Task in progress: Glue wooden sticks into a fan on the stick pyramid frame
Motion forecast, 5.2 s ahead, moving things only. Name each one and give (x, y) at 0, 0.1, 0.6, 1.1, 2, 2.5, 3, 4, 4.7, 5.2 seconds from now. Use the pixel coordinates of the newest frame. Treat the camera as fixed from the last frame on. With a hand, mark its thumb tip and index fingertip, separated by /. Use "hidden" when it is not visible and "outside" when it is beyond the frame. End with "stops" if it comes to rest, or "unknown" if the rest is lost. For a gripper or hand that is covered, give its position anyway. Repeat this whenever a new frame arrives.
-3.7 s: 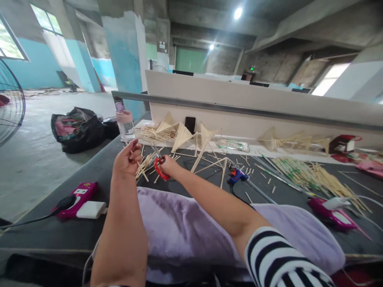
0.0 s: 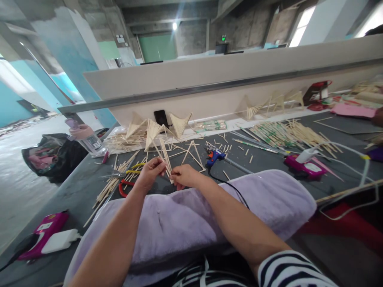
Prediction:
single wooden stick: (162, 159) (162, 162) (175, 161) (174, 159) (164, 158) (159, 159) (157, 158) (156, 159) (154, 160) (150, 156)
blue hot glue gun: (214, 156) (214, 156) (214, 156) (214, 156) (214, 156) (211, 156) (216, 148) (176, 137) (194, 148) (196, 160)
left hand: (166, 163)/(165, 166) (164, 162)/(164, 165) (175, 171)/(174, 172) (175, 172)/(175, 173) (170, 168)/(168, 166) (165, 166)/(163, 166) (164, 165)/(162, 166) (159, 161)/(159, 162) (157, 159)/(156, 160) (154, 159)/(154, 159)
right hand: (170, 179)/(174, 182) (175, 179)/(179, 182) (172, 166)/(174, 167) (175, 162)/(175, 162) (184, 152)/(180, 146) (207, 155)/(219, 152) (214, 147)/(218, 144) (168, 152)/(169, 151) (186, 160)/(185, 158) (191, 175)/(187, 173)

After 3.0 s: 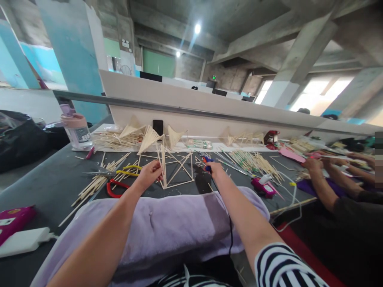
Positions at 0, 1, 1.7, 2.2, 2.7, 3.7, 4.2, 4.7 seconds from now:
single wooden stick: (159, 161) (158, 162) (156, 163) (155, 158) (149, 154) (216, 209) (220, 211) (144, 147)
blue hot glue gun: (206, 163) (192, 145) (200, 157) (198, 167) (187, 173) (181, 176) (177, 178) (189, 171)
left hand: (165, 169)/(162, 170) (162, 164)/(160, 165) (159, 162)/(157, 163) (159, 161)/(157, 161) (155, 159)/(153, 157) (200, 198)/(205, 192) (202, 196)/(206, 191) (154, 152)/(159, 155)
right hand: (205, 161)/(208, 160) (183, 156)/(181, 156) (193, 165)/(190, 164) (192, 179)/(188, 177) (182, 180)/(183, 180) unknown

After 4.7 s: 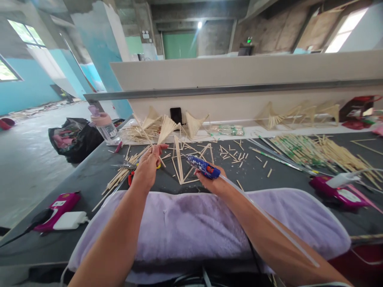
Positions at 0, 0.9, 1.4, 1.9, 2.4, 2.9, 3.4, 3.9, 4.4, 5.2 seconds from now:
single wooden stick: (148, 140) (158, 151) (160, 152) (160, 152) (160, 153) (158, 150) (171, 168) (176, 170) stops
blue hot glue gun: (204, 167) (196, 175) (196, 175) (196, 176) (196, 175) (196, 175) (208, 164) stops
left hand: (158, 146)/(166, 149) (165, 154)/(165, 153) (167, 155)/(166, 153) (167, 155)/(166, 153) (167, 155)/(166, 153) (165, 154)/(165, 153) (173, 177)/(176, 175) (174, 185)/(177, 183) stops
right hand: (198, 174)/(197, 173) (193, 182)/(197, 183) (192, 183)/(195, 184) (192, 183)/(194, 184) (192, 182)/(195, 183) (192, 181)/(195, 183) (199, 169)/(203, 171) (200, 167)/(203, 169) (200, 168)/(205, 173) (200, 167)/(205, 174)

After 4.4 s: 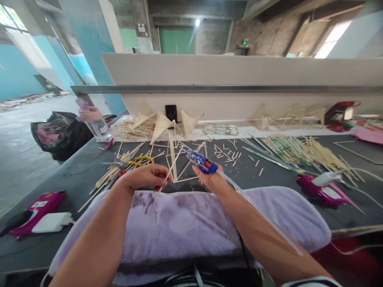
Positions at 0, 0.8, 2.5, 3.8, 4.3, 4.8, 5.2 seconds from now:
single wooden stick: (170, 170) (170, 170) (141, 151) (179, 159) (175, 155) stops
blue hot glue gun: (202, 162) (202, 162) (225, 158) stops
left hand: (167, 186)/(171, 183) (168, 186)/(172, 184) (143, 162)/(147, 155) (183, 171)/(184, 168) (179, 168)/(177, 170) stops
right hand: (194, 167)/(199, 172) (194, 166)/(199, 172) (225, 146)/(220, 153) (194, 164)/(194, 168) (180, 157)/(181, 161) (186, 174)/(185, 175) (183, 176)/(180, 174)

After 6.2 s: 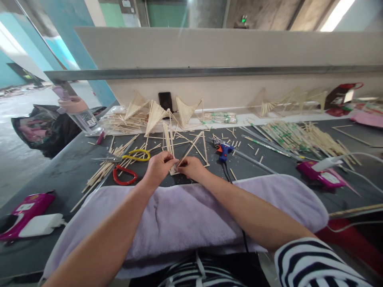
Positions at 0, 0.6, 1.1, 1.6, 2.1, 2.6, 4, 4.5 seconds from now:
left hand: (176, 160)/(173, 162) (174, 157)/(171, 160) (174, 157)/(171, 159) (173, 155)/(168, 156) (174, 148)/(169, 150) (171, 148)/(168, 153) (167, 140)/(171, 138) (167, 139)/(171, 138)

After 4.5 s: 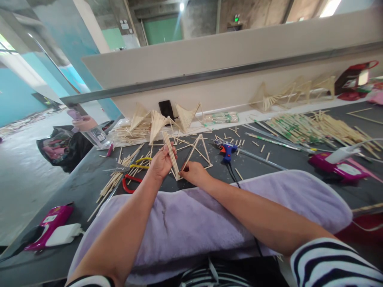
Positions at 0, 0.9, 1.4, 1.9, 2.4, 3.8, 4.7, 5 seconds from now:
left hand: (169, 146)/(172, 144) (177, 153)/(174, 145) (177, 153)/(174, 145) (178, 153)/(174, 144) (173, 148)/(175, 146) unknown

